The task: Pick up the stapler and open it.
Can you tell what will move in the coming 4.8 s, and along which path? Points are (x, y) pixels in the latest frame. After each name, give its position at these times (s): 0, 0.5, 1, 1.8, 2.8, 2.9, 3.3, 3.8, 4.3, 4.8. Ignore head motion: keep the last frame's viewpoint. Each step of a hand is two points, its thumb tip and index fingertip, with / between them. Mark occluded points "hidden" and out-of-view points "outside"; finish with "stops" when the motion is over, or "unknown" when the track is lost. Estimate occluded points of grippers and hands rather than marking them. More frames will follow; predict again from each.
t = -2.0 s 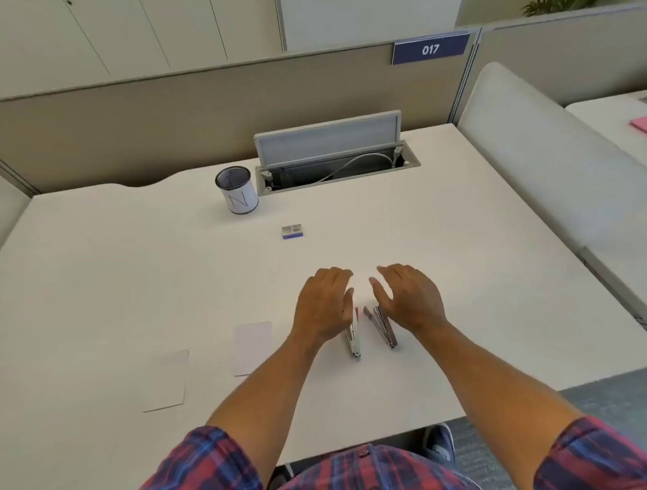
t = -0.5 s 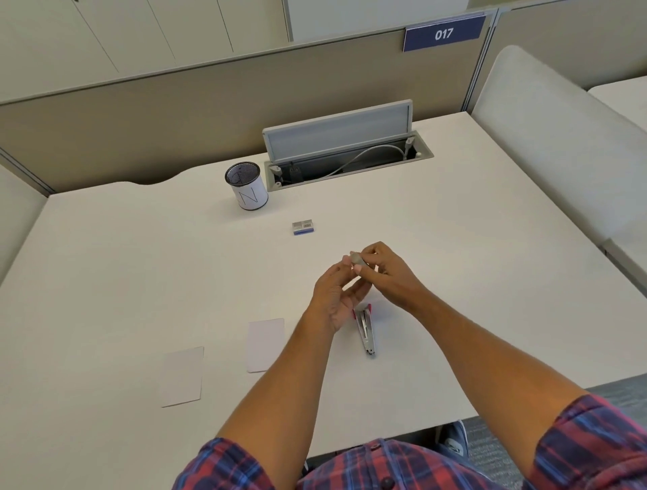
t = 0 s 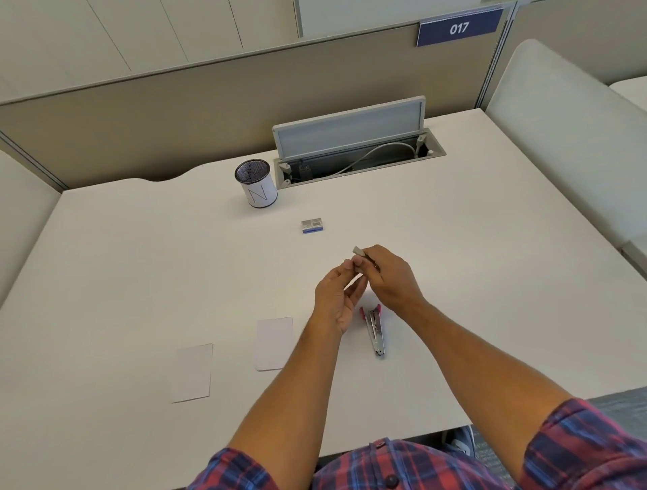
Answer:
silver metal stapler: (363, 259) (379, 237) (381, 259) (367, 259) (334, 248) (336, 257) (338, 256) (340, 267) (338, 271) (328, 273)
left hand: (351, 262)/(359, 263) (343, 252)/(343, 251) (370, 278)/(374, 250) (360, 269)/(361, 258) (325, 265)/(332, 245) (325, 272)/(335, 254) (317, 269)/(326, 253) (319, 275)/(322, 271) (325, 280)/(323, 269) (326, 327)/(308, 321)
right hand: (358, 256)/(358, 265) (415, 208)/(386, 217) (408, 244)/(390, 251) (378, 245)/(364, 255) (358, 252)/(355, 245) (363, 266)/(359, 258) (360, 258)/(358, 253) (360, 264)/(358, 259) (366, 266)/(361, 264) (333, 316)/(328, 313)

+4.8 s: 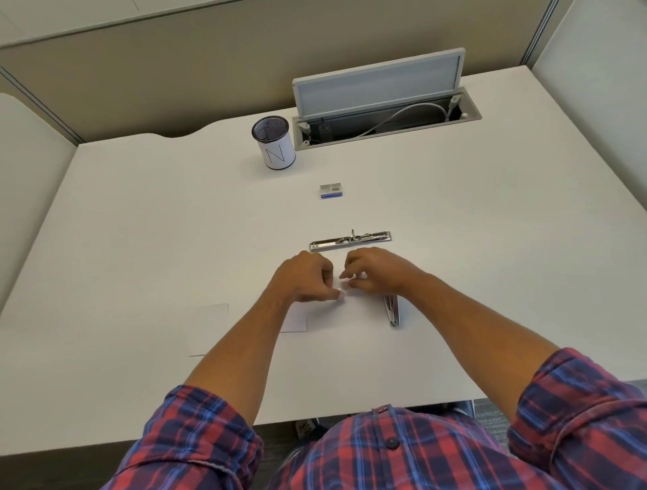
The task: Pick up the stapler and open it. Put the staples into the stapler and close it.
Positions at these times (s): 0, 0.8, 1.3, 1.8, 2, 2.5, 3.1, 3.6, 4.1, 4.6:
small bits of staple strip: (342, 293) (325, 235) (295, 161) (276, 130) (275, 129) hidden hidden hidden hidden hidden
left hand: (341, 295)/(323, 288) (330, 244)/(321, 243) (297, 163)/(296, 168) (274, 128)/(270, 128) (264, 130)/(261, 126) (265, 126)/(263, 126) (323, 169)/(319, 165) (331, 196)/(330, 186) (326, 196)/(325, 184) (327, 196)/(326, 183)
right hand: (349, 284)/(344, 280) (335, 235)/(327, 231) (299, 159)/(297, 155) (276, 127)/(277, 123) (277, 123)/(276, 121) (274, 119)/(274, 117) (327, 167)/(323, 162) (339, 191)/(336, 182) (348, 192)/(347, 182) (343, 183)/(343, 182)

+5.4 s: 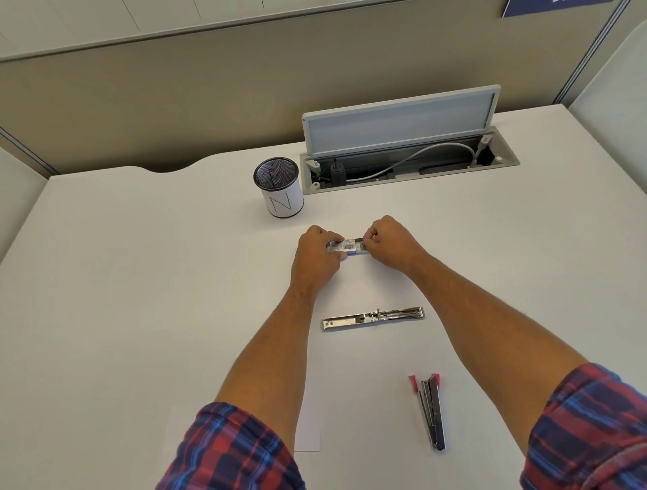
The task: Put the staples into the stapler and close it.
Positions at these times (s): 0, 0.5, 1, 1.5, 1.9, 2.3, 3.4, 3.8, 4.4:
left hand: (343, 254)/(340, 238) (343, 254)/(340, 238) (343, 253)/(339, 236) (343, 256)/(338, 238) (344, 258)/(336, 238) (348, 258)/(337, 238) (372, 328)/(360, 310) (357, 320)/(363, 313) (351, 325)/(371, 305)
right hand: (372, 239)/(371, 247) (391, 231)/(388, 235) (371, 244)/(374, 237) (362, 246)/(365, 247) (365, 251)/(355, 251) (351, 229)/(346, 225) (388, 275)/(386, 269) (397, 313)/(396, 305) (395, 319)/(391, 310)

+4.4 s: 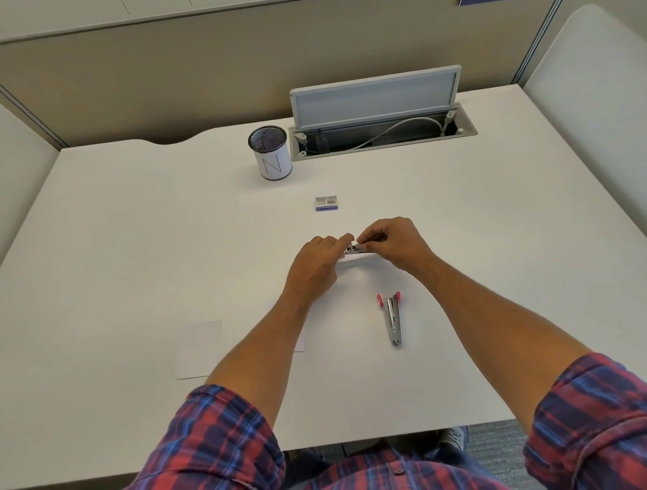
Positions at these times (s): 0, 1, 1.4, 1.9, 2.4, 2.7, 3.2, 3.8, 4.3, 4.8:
silver metal stapler: (352, 249) (347, 243) (360, 240) (358, 241) (358, 236) (351, 238) (352, 231) (349, 244) (350, 255) (359, 260)
left hand: (330, 257)/(346, 240) (327, 255)/(338, 233) (323, 251)/(346, 232) (328, 257)/(345, 232) (320, 254)/(352, 232) (342, 245)/(329, 235) (336, 235)/(324, 228) (351, 242)/(328, 226) (358, 250)/(356, 244) (360, 244)/(363, 246)
right hand: (365, 250)/(362, 243) (360, 248)/(357, 243) (376, 244)/(375, 232) (379, 240)/(376, 235) (377, 235)/(373, 231) (380, 234)/(377, 231) (388, 229)/(385, 222) (376, 233)/(375, 231) (346, 226)/(352, 232) (350, 225)/(358, 237)

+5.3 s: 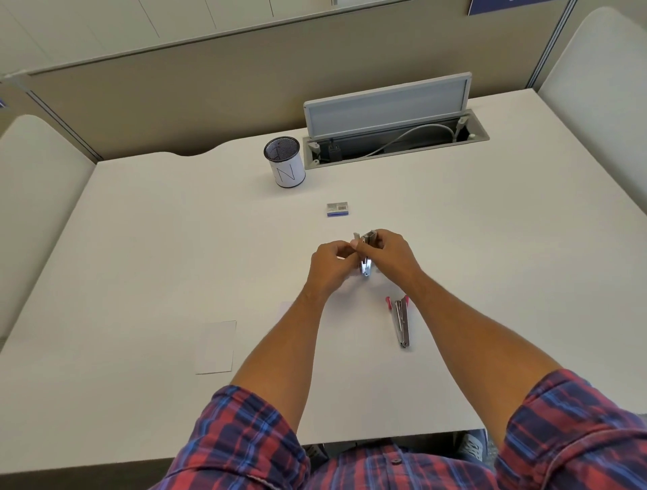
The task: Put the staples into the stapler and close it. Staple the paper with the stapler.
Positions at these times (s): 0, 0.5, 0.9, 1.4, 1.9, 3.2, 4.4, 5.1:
silver metal stapler: (366, 255) (341, 257) (316, 286) (314, 281) (314, 291) (335, 255) (356, 249) (340, 265)
small white paper slip: (286, 308) (286, 308) (289, 333) (275, 330) (270, 347) (290, 290) (298, 274) (272, 259)
left hand: (361, 251)/(361, 254) (295, 298)/(299, 289) (295, 309)/(291, 290) (293, 298)/(294, 297) (302, 325)/(292, 302) (307, 276)/(316, 266) (319, 259)/(324, 259) (300, 251)/(302, 254)
right hand: (354, 242)/(366, 251) (330, 276)/(341, 266) (307, 308)/(320, 296) (312, 302)/(320, 294) (310, 318)/(325, 301) (335, 263)/(336, 258) (334, 257)/(345, 266) (331, 236)/(324, 253)

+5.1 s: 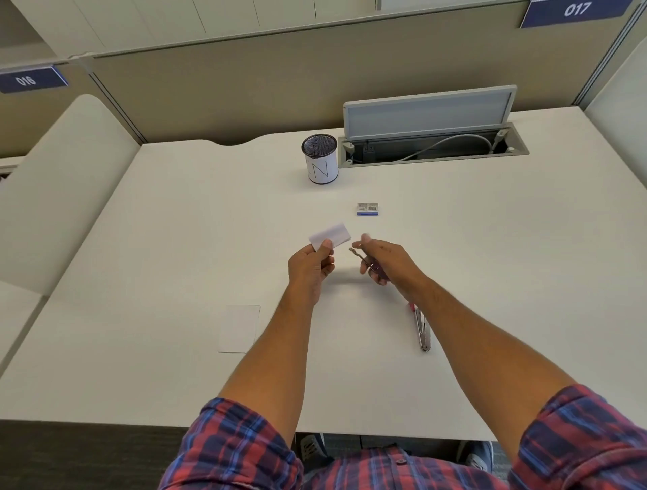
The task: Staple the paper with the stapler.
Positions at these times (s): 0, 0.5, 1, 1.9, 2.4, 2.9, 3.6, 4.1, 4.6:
silver metal stapler: (369, 262) (365, 256) (360, 260) (370, 271) (372, 268) (387, 250) (388, 235) (390, 224) (378, 180)
small white paper slip: (330, 237) (337, 232) (350, 235) (359, 243) (360, 240) (350, 232) (348, 236) (351, 222) (340, 175)
left hand: (330, 245)/(331, 248) (337, 238)/(337, 244) (351, 242)/(346, 248) (364, 249)/(361, 252) (365, 246)/(364, 248) (348, 243)/(354, 247) (356, 254)/(370, 254) (335, 225)/(337, 227) (327, 183)/(329, 184)
right hand: (364, 232)/(353, 249) (358, 242)/(352, 252) (355, 245)/(350, 252) (364, 248)/(359, 262) (363, 243)/(365, 267) (389, 238)/(378, 242) (359, 236)/(364, 240) (362, 220)/(370, 228) (355, 177)/(356, 184)

